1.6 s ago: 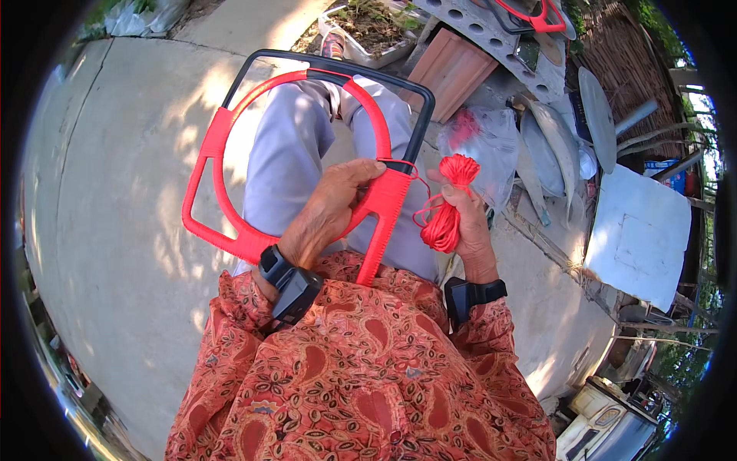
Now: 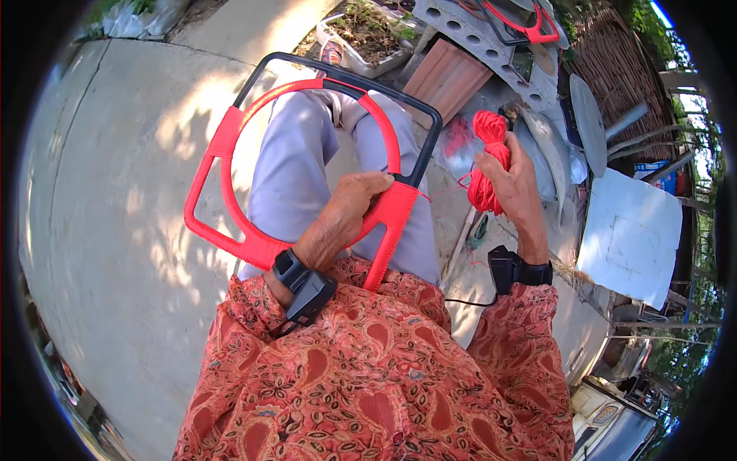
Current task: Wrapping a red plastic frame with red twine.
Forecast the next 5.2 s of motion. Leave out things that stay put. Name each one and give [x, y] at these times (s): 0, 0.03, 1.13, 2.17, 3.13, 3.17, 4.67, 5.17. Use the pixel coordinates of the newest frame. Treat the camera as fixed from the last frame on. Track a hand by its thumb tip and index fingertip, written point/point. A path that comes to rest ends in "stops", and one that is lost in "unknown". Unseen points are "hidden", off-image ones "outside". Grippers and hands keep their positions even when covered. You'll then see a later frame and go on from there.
red and black plastic frame: [396, 205] [396, 205] [388, 194] [378, 185] [380, 184] [380, 184] [400, 216] [400, 215]
bundle of red twine: [489, 161] [489, 161] [419, 207] [346, 156] [568, 256] [571, 258] [456, 235] [451, 237]
left hand: [388, 177]/[397, 184] [388, 177]/[397, 184] [354, 144]/[372, 141] [340, 153]/[354, 157] [352, 151]/[364, 155] [355, 153]/[366, 157] [399, 183]/[414, 201] [393, 184]/[412, 199]
right hand: [478, 157]/[488, 143] [476, 159]/[484, 145] [421, 220]/[417, 199] [408, 152]/[406, 138] [570, 229]/[567, 234] [571, 237]/[569, 242] [447, 221]/[452, 232] [442, 222]/[447, 234]

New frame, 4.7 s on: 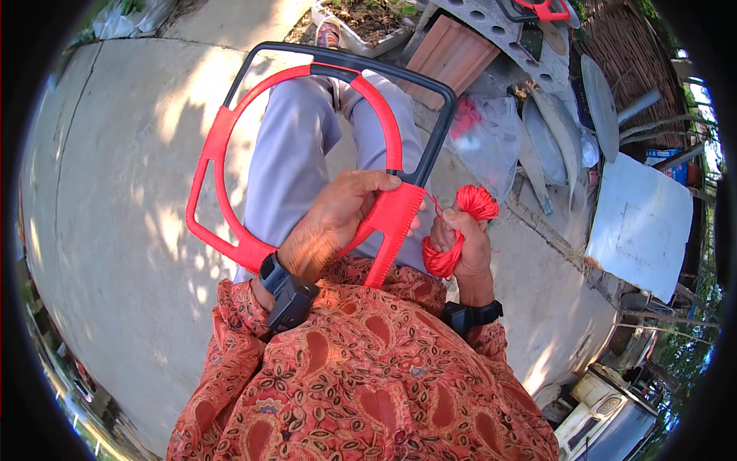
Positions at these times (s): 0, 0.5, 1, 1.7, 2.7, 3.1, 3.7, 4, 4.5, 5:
red and black plastic frame: [396, 210] [395, 210] [402, 205] [397, 195] stops
bundle of red twine: [458, 228] [453, 231] [494, 168] [371, 130] [495, 166] [568, 240] [443, 189] [439, 181] [445, 203] [448, 202]
left hand: [395, 175]/[412, 193] [387, 177]/[409, 192] [387, 173]/[407, 180] [356, 157]/[370, 150] [383, 166]/[394, 171] [384, 162]/[394, 169] [381, 165]/[392, 169] [382, 168]/[394, 170] [384, 169]/[395, 166] [403, 188]/[413, 178]
right hand: [448, 213]/[454, 225] [443, 215]/[448, 228] [481, 171]/[493, 153] [428, 132]/[429, 125] [516, 167]/[508, 152] [582, 226]/[569, 224] [448, 178]/[442, 164] [429, 177]/[430, 163] [434, 192]/[435, 185] [449, 177]/[457, 200]

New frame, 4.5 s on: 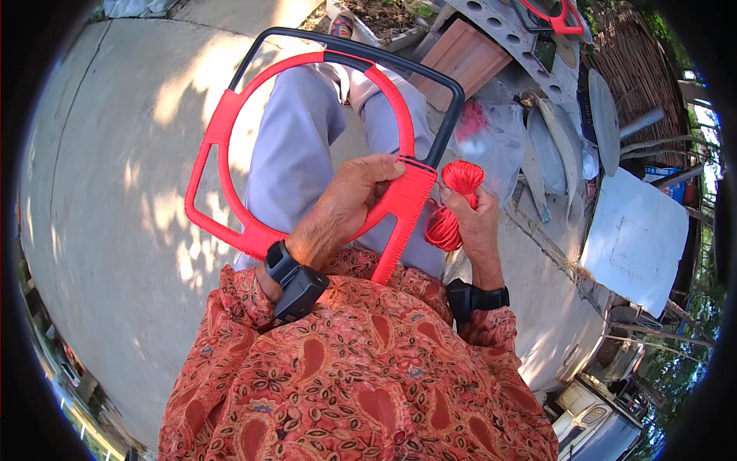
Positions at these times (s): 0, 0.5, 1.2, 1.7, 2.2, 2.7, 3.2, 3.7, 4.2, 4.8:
red and black plastic frame: [409, 191] [409, 193] [409, 194] [412, 194] [390, 180] [316, 173] [306, 177] [272, 196] [217, 226] [154, 242]
bundle of red twine: [454, 204] [461, 203] [469, 190] [470, 200] [466, 185] [367, 281] [283, 359] [182, 396] [149, 423] [280, 146]
left hand: [398, 165]/[409, 164] [416, 187]/[426, 177] [418, 187]/[429, 182] [420, 173]/[434, 181] [402, 140]/[410, 162] [285, 133]/[340, 139] [275, 140]/[344, 133] [246, 159]/[288, 165] [188, 149]/[261, 148] [132, 157]/[223, 96]
right hand: [445, 193]/[445, 186] [464, 179]/[469, 202] [472, 166]/[476, 183] [475, 183]/[470, 189] [460, 178]/[448, 167] [360, 319]/[363, 265] [308, 325]/[317, 311] [208, 381]/[226, 355] [176, 405]/[178, 379] [254, 134]/[245, 125]

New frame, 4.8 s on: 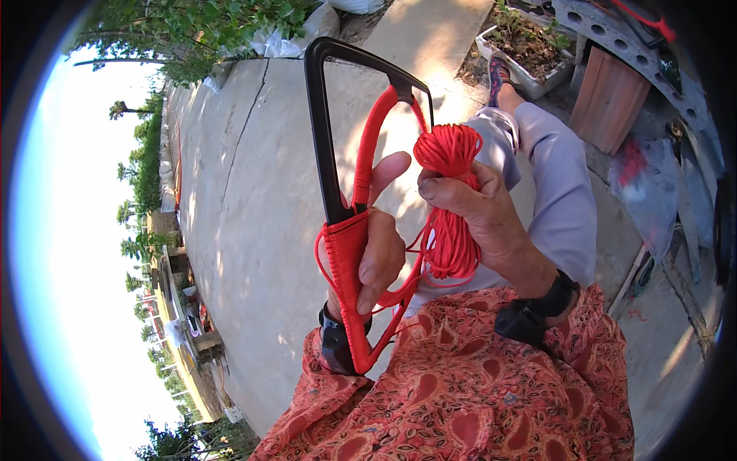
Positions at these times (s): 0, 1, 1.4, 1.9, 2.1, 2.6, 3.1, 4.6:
red and black plastic frame: [346, 251] [471, 179] [541, 231] [549, 241] [557, 240] [559, 227] [551, 238] [557, 266]
bundle of red twine: [449, 196] [512, 168] [593, 230] [597, 257] [610, 245] [611, 232] [607, 254] [619, 294]
left hand: [333, 192]/[403, 157] [443, 130]/[464, 132] [529, 182]/[534, 181] [547, 193]/[554, 196] [564, 197]/[573, 201] [574, 217]/[584, 208] [571, 206]/[576, 217] [566, 225]/[579, 254]
right hand: [429, 186]/[422, 177] [483, 162]/[484, 141] [574, 219]/[576, 209] [590, 242]/[583, 247] [606, 226]/[598, 231] [594, 218]/[595, 219] [596, 243]/[598, 240] [610, 285]/[613, 276]

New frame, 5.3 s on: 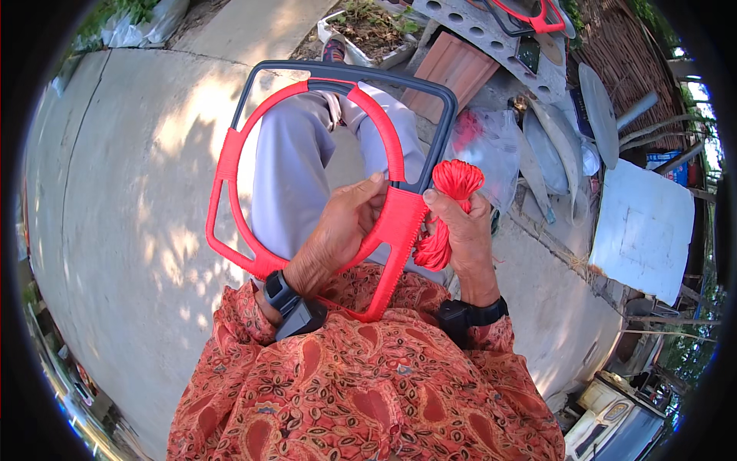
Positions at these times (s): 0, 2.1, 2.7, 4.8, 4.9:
red and black plastic frame: [400, 219] [396, 200] [394, 194] [394, 196] [396, 206]
bundle of red twine: [447, 212] [564, 130] hidden [372, 156] [371, 162]
left hand: [380, 173]/[403, 190] [388, 168]/[391, 171] [412, 197]/[406, 147] [352, 161]/[370, 161] [351, 162]/[369, 163]
right hand: [432, 193]/[433, 192] [571, 101]/[537, 82] unknown

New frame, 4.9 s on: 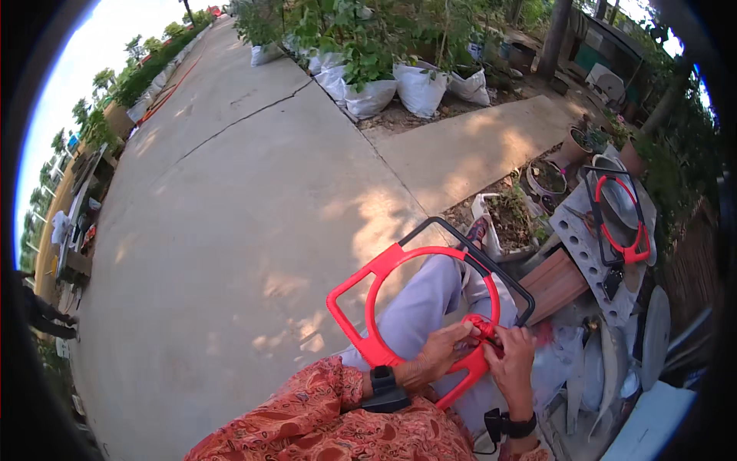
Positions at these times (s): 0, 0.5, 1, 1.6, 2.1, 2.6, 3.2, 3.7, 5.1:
bundle of red twine: [478, 326] [501, 328] [577, 439] [507, 381] [510, 382] [507, 399] [524, 404] [512, 403] [479, 331]
left hand: [465, 320]/[475, 326] [452, 313]/[459, 326] [470, 337]/[480, 333] [483, 326]/[487, 334] [481, 327]/[487, 336] [486, 336]/[500, 348] [493, 346]/[494, 356] [485, 343]/[490, 355] [491, 341]/[494, 338]
right hand: [487, 345]/[496, 329] [518, 337]/[515, 325] [588, 422]/[588, 421] [502, 367]/[501, 369] [512, 367]/[508, 373] [513, 384]/[509, 390] [530, 392]/[530, 393] [518, 389]/[516, 394] [490, 344]/[493, 334]

